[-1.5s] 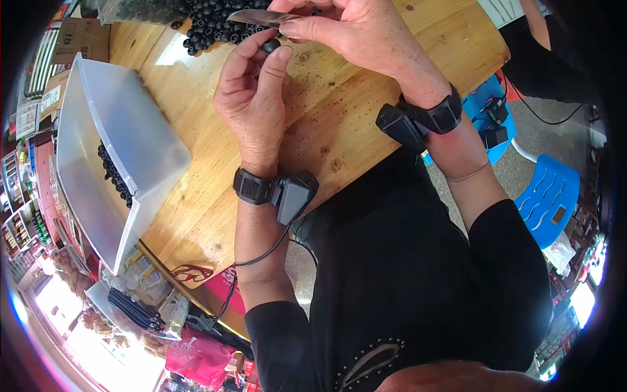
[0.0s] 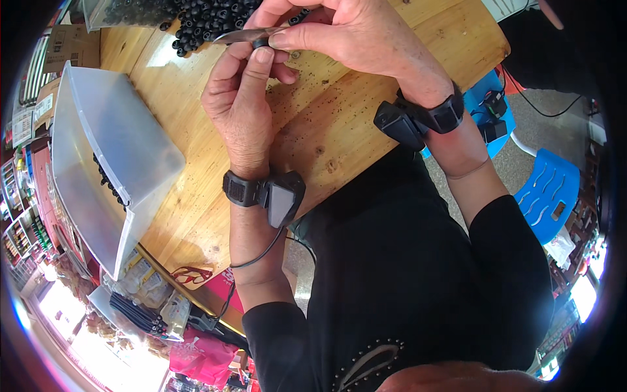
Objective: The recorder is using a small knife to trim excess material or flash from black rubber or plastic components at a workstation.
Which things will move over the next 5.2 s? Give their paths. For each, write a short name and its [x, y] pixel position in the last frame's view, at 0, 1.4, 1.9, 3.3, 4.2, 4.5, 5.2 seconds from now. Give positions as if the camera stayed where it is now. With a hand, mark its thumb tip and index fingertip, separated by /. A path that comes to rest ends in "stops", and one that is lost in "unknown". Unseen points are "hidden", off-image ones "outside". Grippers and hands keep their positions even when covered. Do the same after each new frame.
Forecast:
small black rubber cap: [261, 43] [260, 43] [264, 55] [271, 49] [269, 51] [275, 54] [276, 55]
left hand: [263, 51]/[270, 38] [256, 53]/[267, 31] [275, 57]/[274, 39] [289, 56]/[273, 36] [277, 52]/[272, 42] [281, 56]/[273, 46] [283, 55]/[276, 50]

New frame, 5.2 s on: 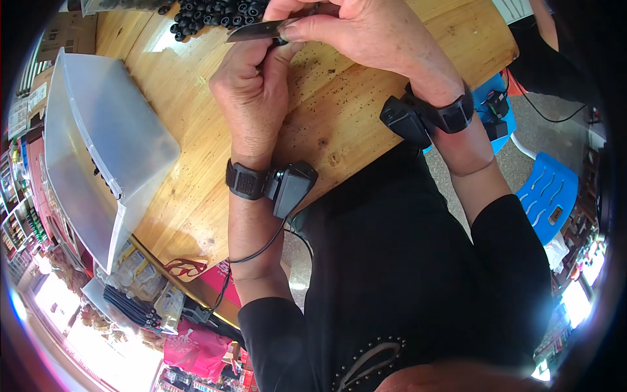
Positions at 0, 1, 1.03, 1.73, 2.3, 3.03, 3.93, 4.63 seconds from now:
small knife with yellow handle: [272, 29] outside outside outside outside outside outside outside
small black rubber cap: [279, 41] [275, 37] [274, 36] [276, 35] [63, 148] hidden hidden hidden
small black rubber cap: hidden hidden hidden hidden hidden hidden [249, 22] [200, 38]
left hand: [287, 42]/[280, 36] [298, 44]/[283, 20] [298, 44]/[282, 20] [297, 42]/[281, 24] [77, 133]/[59, 130] [299, 31]/[293, 20] [237, 28]/[245, 11] [199, 43]/[192, 24]
right hand: [286, 33]/[279, 23] outside outside outside outside outside outside [216, 7]/outside

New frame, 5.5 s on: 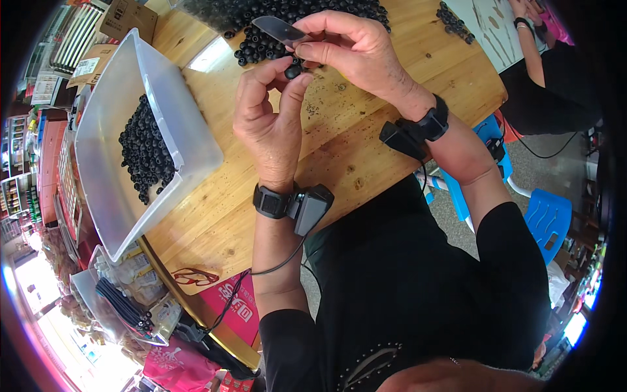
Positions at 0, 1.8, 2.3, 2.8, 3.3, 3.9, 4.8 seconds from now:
small knife with yellow handle: [298, 40] hidden hidden [258, 48] [312, 26] [303, 44] [293, 54]
small black rubber cap: [293, 71] [418, 16] hidden hidden hidden hidden hidden
small black rubber cap: hidden hidden hidden hidden [297, 66] [284, 69] [285, 68]
left hand: [307, 78]/[290, 63] [425, 23]/[416, 13] [423, 19]/[411, 7] outside [303, 73]/[294, 66] [282, 74]/[284, 64] [281, 75]/[279, 54]
right hand: [301, 49]/[290, 31] [284, 107]/[281, 104] [273, 116]/[270, 113] [268, 58]/[265, 57] [304, 17]/[301, 17] [297, 43]/[282, 29] [292, 60]/[283, 45]

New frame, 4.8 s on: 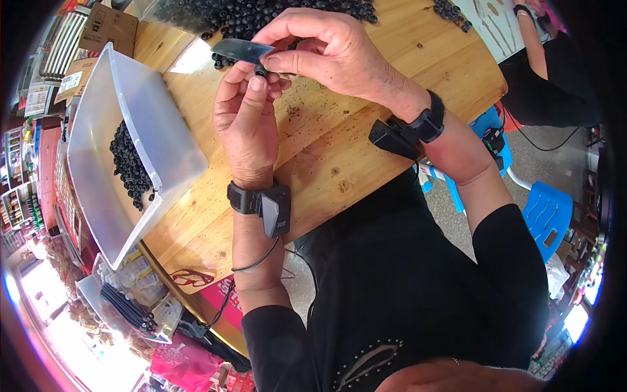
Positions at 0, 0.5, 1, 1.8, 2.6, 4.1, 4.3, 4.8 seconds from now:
small knife with yellow handle: [266, 56] [268, 51] [265, 58] [264, 60] [286, 64] [293, 64] [292, 63] [284, 63]
small black rubber cap: [261, 72] [261, 68] [263, 72] [264, 75] [266, 74] [269, 74] [269, 74] [246, 74]
left hand: [256, 80]/[253, 57] [261, 78]/[257, 59] [267, 79]/[263, 57] [270, 80]/[265, 62] [266, 86]/[266, 60] [268, 88]/[265, 55] [269, 88]/[266, 55] [252, 83]/[239, 66]
right hand: [266, 63]/[255, 47] [270, 57]/[259, 44] [269, 66]/[260, 50] [270, 66]/[268, 52] [271, 50]/[267, 39] [273, 45]/[270, 38] [272, 44]/[269, 36] [262, 50]/[260, 38]

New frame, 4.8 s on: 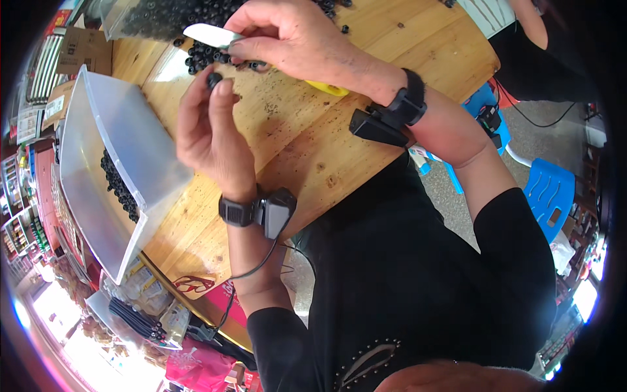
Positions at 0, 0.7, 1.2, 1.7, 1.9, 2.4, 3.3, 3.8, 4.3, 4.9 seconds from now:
small knife with yellow handle: [253, 63] [290, 12] [262, 26] [248, 42] [250, 50] [253, 55] [235, 53] [247, 48] [231, 42] [236, 42]
small black rubber cap: hidden hidden [252, 68] [241, 64] [240, 63] [236, 64] [233, 67] [231, 61] [234, 60] [240, 62]
left hand: [221, 88]/[206, 72] [147, 112]/[133, 110] [255, 74]/[249, 60] [240, 73]/[233, 55] [238, 75]/[233, 56] [226, 82]/[227, 57] [231, 75]/[230, 57] [229, 72]/[225, 54] [234, 71]/[225, 54] [241, 72]/[230, 55]
right hand: [227, 52]/[224, 41] outside [234, 13]/[228, 7] [232, 40]/[223, 28] [233, 42]/[224, 33] [235, 46]/[225, 36] [234, 54]/[228, 47] [232, 36]/[229, 28] [232, 45]/[231, 34] [233, 44]/[237, 34]

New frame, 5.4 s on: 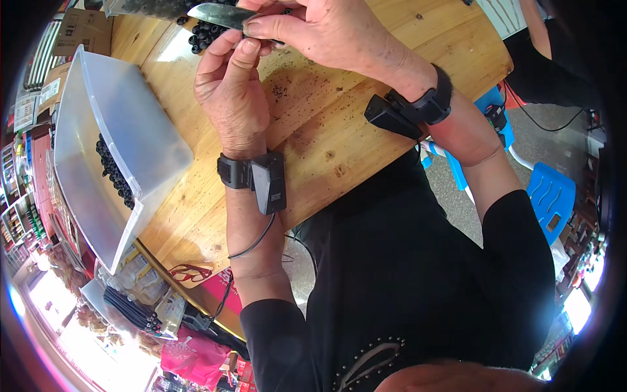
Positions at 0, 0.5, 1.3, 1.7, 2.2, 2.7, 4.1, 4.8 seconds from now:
small knife with yellow handle: [249, 21] [275, 26] [276, 26] [283, 11] outside outside [267, 15] [269, 14]
left hand: [239, 47]/[242, 30] [243, 49]/[238, 24] [238, 53]/[246, 25] [248, 52]/[223, 32] [94, 143]/[78, 147] [286, 43]/[274, 35] [251, 44]/[241, 19] [250, 43]/[240, 24]
right hand: [248, 20]/[251, 11] [248, 5]/outside [251, 7]/[247, 1] outside outside outside [258, 20]/[237, 4] [261, 19]/[243, 2]

